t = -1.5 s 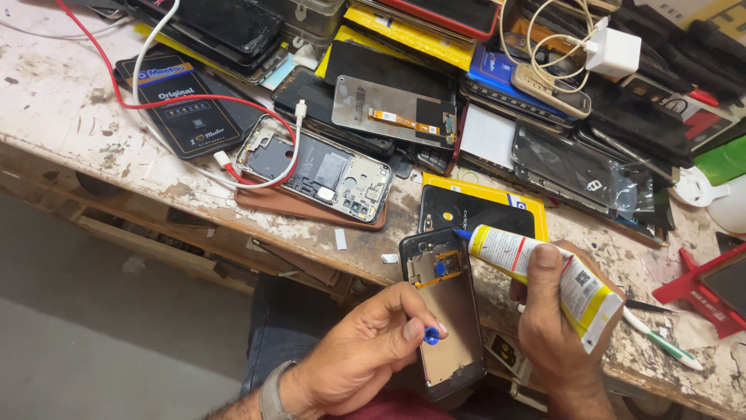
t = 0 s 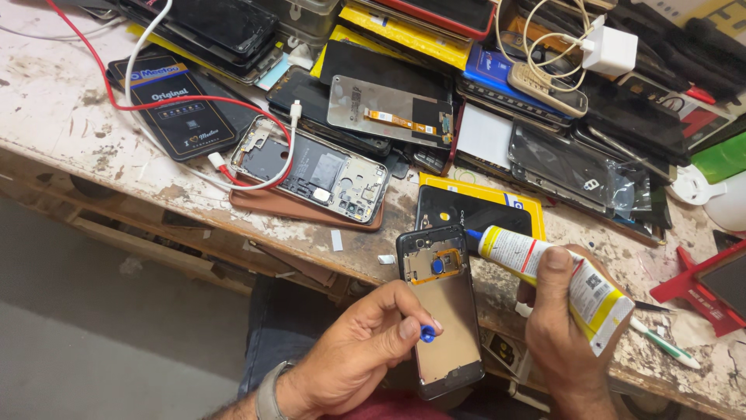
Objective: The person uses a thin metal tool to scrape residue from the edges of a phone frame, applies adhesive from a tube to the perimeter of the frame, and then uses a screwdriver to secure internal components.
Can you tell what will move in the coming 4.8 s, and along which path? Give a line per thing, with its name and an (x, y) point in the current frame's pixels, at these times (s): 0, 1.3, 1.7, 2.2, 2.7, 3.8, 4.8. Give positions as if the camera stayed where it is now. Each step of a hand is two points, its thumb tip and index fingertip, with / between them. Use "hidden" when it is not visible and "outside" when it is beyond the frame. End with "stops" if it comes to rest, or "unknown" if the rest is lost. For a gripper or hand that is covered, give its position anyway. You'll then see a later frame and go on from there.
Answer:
black phone with exposed metal back: (441, 310) (410, 285) (410, 287) (410, 287) (422, 294) (324, 270) (260, 284)
yellow and white glue tube: (552, 276) (566, 328) (569, 329) (573, 334) (539, 332) (645, 270) (607, 262)
small blue glue cap: (428, 334) hidden hidden hidden (437, 305) (571, 234) (567, 232)
left hand: (411, 324)/(417, 326) (426, 302)/(423, 295) (424, 302)/(421, 297) (425, 303)/(423, 298) (431, 307)/(429, 306) (326, 270)/(261, 173) (265, 280)/(175, 184)
right hand: (553, 254)/(543, 260) (571, 308)/(536, 296) (573, 309)/(535, 298) (568, 313)/(532, 303) (530, 308)/(504, 318) (649, 275)/(691, 257) (628, 279)/(631, 279)

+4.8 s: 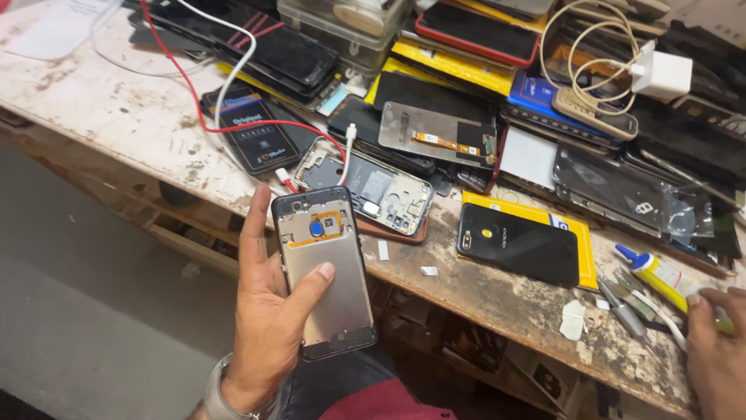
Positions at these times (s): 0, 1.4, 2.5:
black phone with exposed metal back: (323, 273) (282, 256) (262, 266)
yellow and white glue tube: (674, 285) (643, 266) (643, 266)
small black phone speaker module: (362, 204) (362, 204) (348, 187)
left hand: (328, 269)/(261, 188) (286, 255)/(213, 188) (264, 263)/(210, 204)
right hand: (699, 303)/(703, 304) (447, 263)/(435, 240) (365, 183)/(363, 175)

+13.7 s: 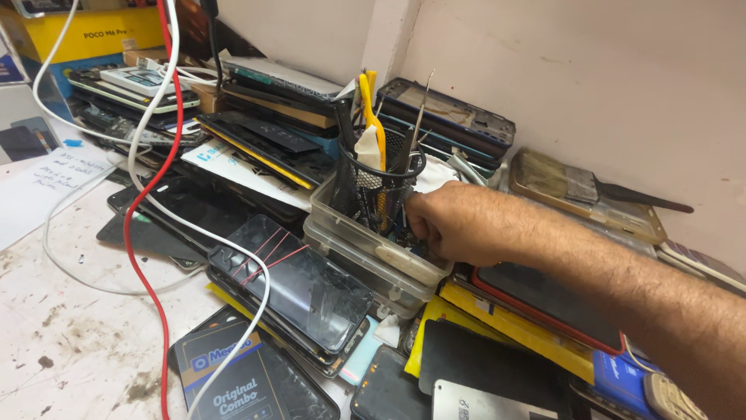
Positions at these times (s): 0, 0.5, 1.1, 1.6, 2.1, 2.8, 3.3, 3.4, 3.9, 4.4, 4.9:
right hand: (440, 255)/(426, 238) (441, 245)/(424, 233) (530, 228)/(541, 238) outside outside outside outside outside outside outside outside

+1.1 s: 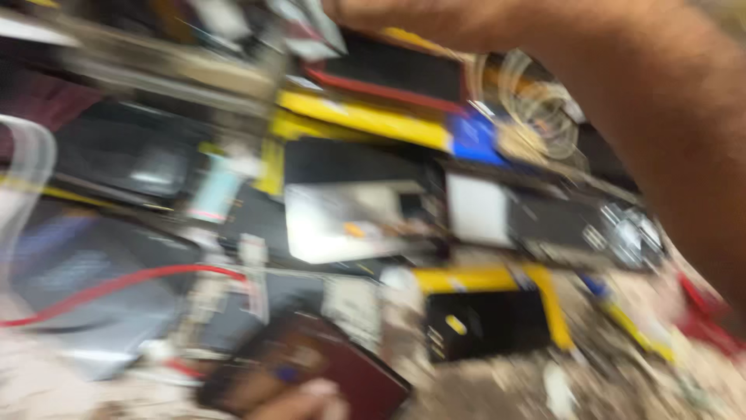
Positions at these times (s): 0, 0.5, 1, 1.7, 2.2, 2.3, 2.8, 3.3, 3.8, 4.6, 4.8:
black phone with exposed metal back: (309, 373) (330, 375) (354, 403) outside outside outside outside outside outside stops
silver precision screwdriver: hidden (595, 399) (595, 399) (595, 399) (595, 399) (598, 403) (685, 416) outside (608, 417) (584, 419) (583, 419)
left hand: (254, 372)/(215, 361) (340, 407)/(315, 390) outside/(348, 410) outside outside outside outside outside/(540, 411) outside outside outside
right hand: (368, 17)/(382, 30) outside outside outside outside outside outside outside outside outside outside

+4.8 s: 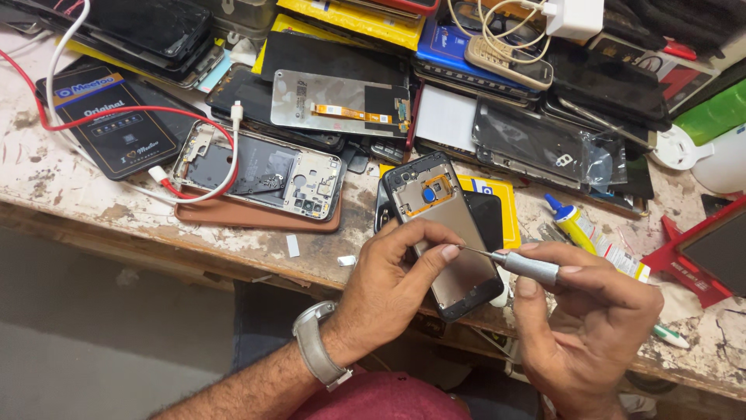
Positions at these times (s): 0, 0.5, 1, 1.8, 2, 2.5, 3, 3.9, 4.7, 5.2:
black phone with exposed metal back: (443, 237) (446, 237) (424, 207) (427, 209) (425, 209) (423, 212) (425, 212) (426, 207) (433, 221) (426, 225)
silver precision screwdriver: (532, 268) (537, 267) (519, 303) (506, 306) (502, 305) (505, 305) (502, 298) (667, 330) (617, 313) (528, 269)
left hand: (452, 250)/(455, 245) (452, 249)/(459, 235) (434, 248)/(431, 182) (436, 250)/(434, 185) (435, 250)/(434, 184) (433, 251)/(431, 185) (431, 249)/(431, 184) (436, 253)/(433, 187) (446, 249)/(452, 231) (442, 248)/(446, 235)
right hand: (521, 279)/(582, 267) (527, 279)/(589, 268) (518, 320)/(556, 301) (514, 334)/(521, 300) (511, 336)/(521, 297) (518, 329)/(528, 294) (510, 322)/(514, 288) (653, 328)/(680, 312) (608, 313)/(650, 299) (516, 276)/(564, 257)

